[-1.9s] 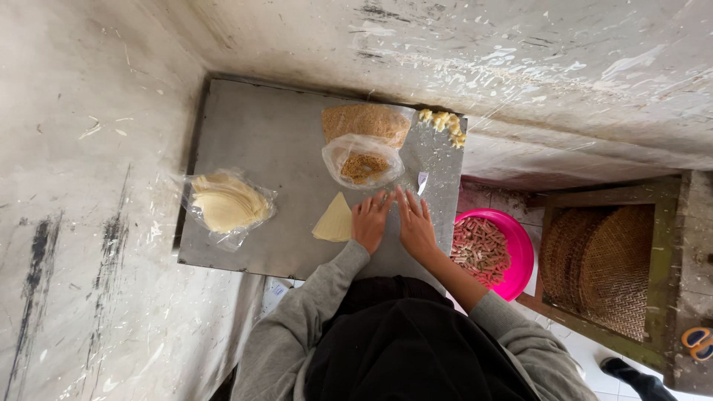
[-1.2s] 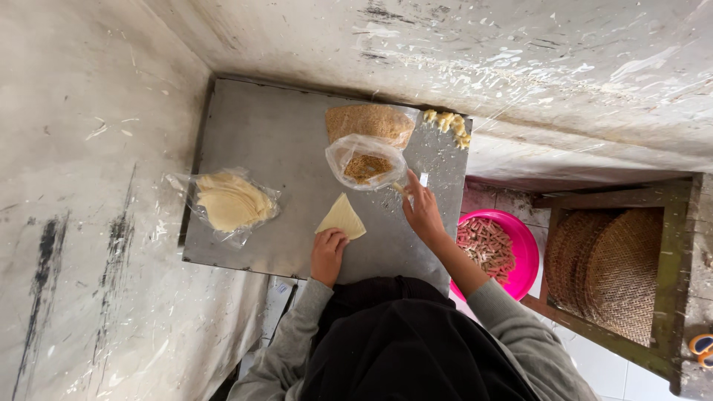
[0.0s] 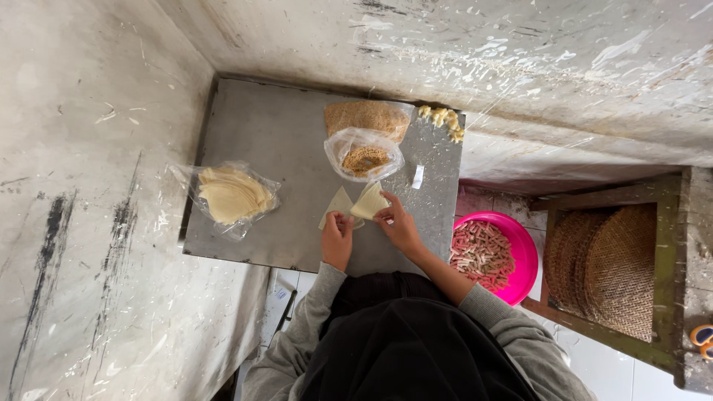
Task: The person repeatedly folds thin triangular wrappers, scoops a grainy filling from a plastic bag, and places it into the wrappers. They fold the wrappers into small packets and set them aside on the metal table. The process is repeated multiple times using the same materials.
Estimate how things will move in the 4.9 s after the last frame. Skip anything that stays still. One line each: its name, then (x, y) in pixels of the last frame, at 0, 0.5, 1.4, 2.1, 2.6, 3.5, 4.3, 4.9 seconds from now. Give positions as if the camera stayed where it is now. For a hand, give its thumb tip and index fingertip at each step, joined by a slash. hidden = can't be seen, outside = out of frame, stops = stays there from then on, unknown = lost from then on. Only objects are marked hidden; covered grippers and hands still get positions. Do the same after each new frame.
thin triangular wrapper: (370, 202) (365, 202) (405, 197) (402, 210) stops
left hand: (352, 218)/(342, 217) (353, 220)/(342, 213) (347, 221)/(337, 216) (384, 222)/(378, 222) stops
right hand: (375, 219)/(382, 192) (360, 225)/(362, 194) (399, 217)/(399, 191) (428, 206)/(410, 188) (425, 211)/(408, 187) (420, 218)/(405, 192) (418, 185)/(439, 172) (416, 178)/(436, 162)

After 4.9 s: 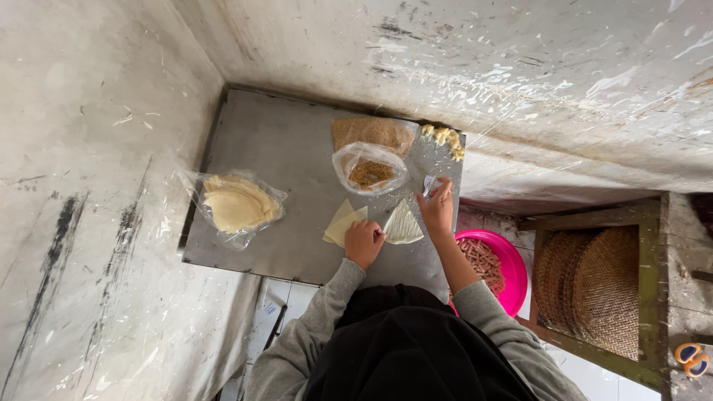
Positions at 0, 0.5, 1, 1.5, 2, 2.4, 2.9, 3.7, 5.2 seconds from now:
small white scoop: (429, 185) (379, 179) (366, 168) (373, 179) (392, 203) (397, 230) (410, 216) (429, 196) (429, 196)
left hand: (385, 235)/(378, 235) (384, 232)/(377, 232) (383, 232)/(377, 232) (384, 234)/(377, 233) (385, 239)/(379, 236) (383, 237)/(377, 234) (384, 238)/(377, 236) (390, 249)/(392, 235) (396, 232)/(391, 228)
right hand: (418, 195)/(439, 180) (386, 187)/(388, 168) (371, 173)/(376, 156) (378, 182)/(385, 166) (397, 207)/(407, 191) (411, 232)/(402, 217) (404, 230)/(392, 217) (413, 236)/(422, 222) (396, 231)/(406, 212)

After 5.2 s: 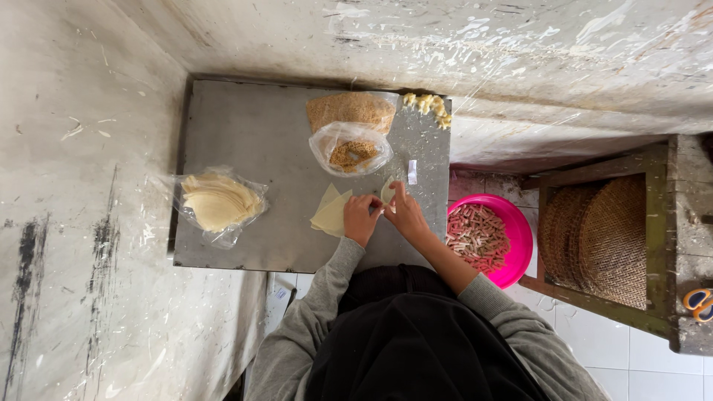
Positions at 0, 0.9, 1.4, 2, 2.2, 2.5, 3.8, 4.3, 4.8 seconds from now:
thin triangular wrapper: (389, 195) (391, 195) (392, 192) (388, 186) (384, 170) (389, 170) hidden hidden hidden
thin triangular wrapper: (333, 214) (333, 214) (333, 214) (337, 209) (338, 209) (339, 208) (398, 197) (389, 195) (386, 198)
left hand: (384, 208)/(379, 205) (385, 204)/(378, 204) (386, 197)/(381, 197) (355, 192)/(340, 183) (334, 207)/(321, 200) (324, 216)/(312, 209) (384, 199)/(376, 186) (372, 199)/(367, 198) (372, 204)/(365, 202)
right hand: (385, 207)/(392, 186) (393, 206)/(403, 198) (398, 198)/(400, 194) (401, 199)/(397, 175) (403, 171)/(393, 145) (399, 176)/(392, 164) (438, 129)/(426, 104) (424, 145)/(416, 138) (403, 194)/(392, 171)

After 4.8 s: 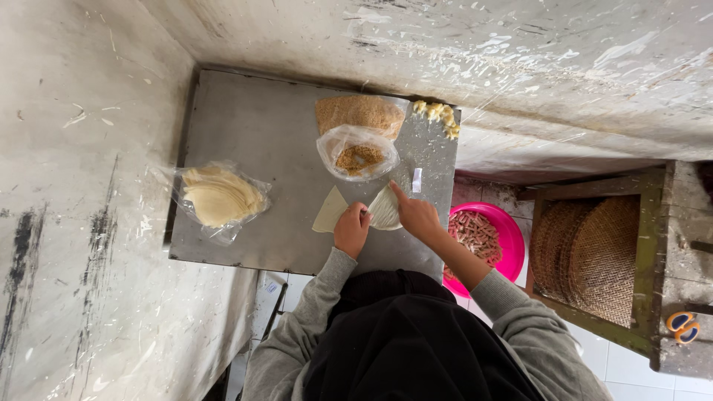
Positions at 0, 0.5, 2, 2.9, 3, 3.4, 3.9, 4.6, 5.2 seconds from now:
small white scoop: (417, 179) (417, 179) (417, 179) (417, 179) (410, 179) (363, 166) (351, 164) (386, 210) (398, 196)
left hand: (371, 215)/(364, 212) (370, 214)/(364, 211) (371, 216)/(364, 212) (370, 216)/(364, 213) (371, 215)/(364, 213) (362, 204)/(345, 189) (352, 181)/(329, 162) (367, 218)/(357, 210) (364, 216)/(362, 208)
right hand: (402, 207)/(393, 182) (409, 208)/(393, 184) (412, 214)/(392, 190) (415, 193)/(423, 187) (413, 186)/(419, 182) (375, 164)/(377, 163) (358, 160)/(357, 157) (399, 210)/(399, 211) (409, 211)/(408, 210)

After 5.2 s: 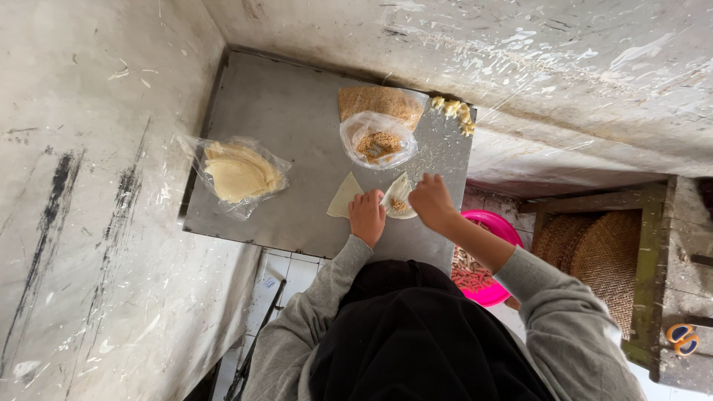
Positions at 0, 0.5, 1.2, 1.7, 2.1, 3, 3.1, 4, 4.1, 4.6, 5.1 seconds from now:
small white scoop: (417, 186) (426, 175) stops
left hand: (382, 206)/(381, 197) (386, 212)/(382, 198) (384, 216)/(379, 202) (381, 215)/(377, 199) (388, 218)/(385, 198) (387, 205)/(388, 202) (389, 203)/(388, 200) (393, 199)/(388, 197) (395, 200)/(388, 198) (394, 194)/(389, 193) (395, 193)/(390, 192)
right hand: (425, 204)/(424, 203) (432, 201)/(424, 192) (419, 221)/(417, 210) (389, 254)/(412, 217) (409, 218)/(422, 210) (395, 218)/(401, 201) (399, 211)/(403, 198) (401, 202)/(409, 200) (401, 199)/(410, 195) (403, 199)/(405, 194) (406, 197)/(407, 194)

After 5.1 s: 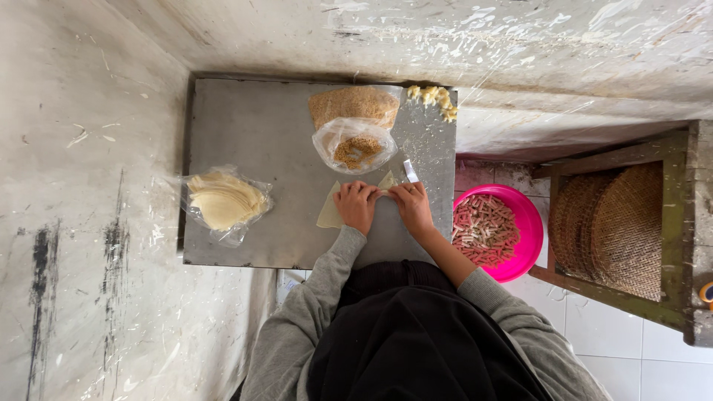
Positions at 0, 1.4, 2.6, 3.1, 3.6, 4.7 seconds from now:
thin triangular wrapper: (330, 208) (342, 206) (385, 183) stops
left hand: (381, 192)/(375, 191) (332, 218)/(322, 217) (377, 197)/(366, 184) stops
right hand: (392, 194)/(392, 191) (401, 184)/(394, 167) (442, 115)/(422, 96) (413, 169)/(394, 159) (412, 179)/(397, 160) (416, 187)/(388, 170)

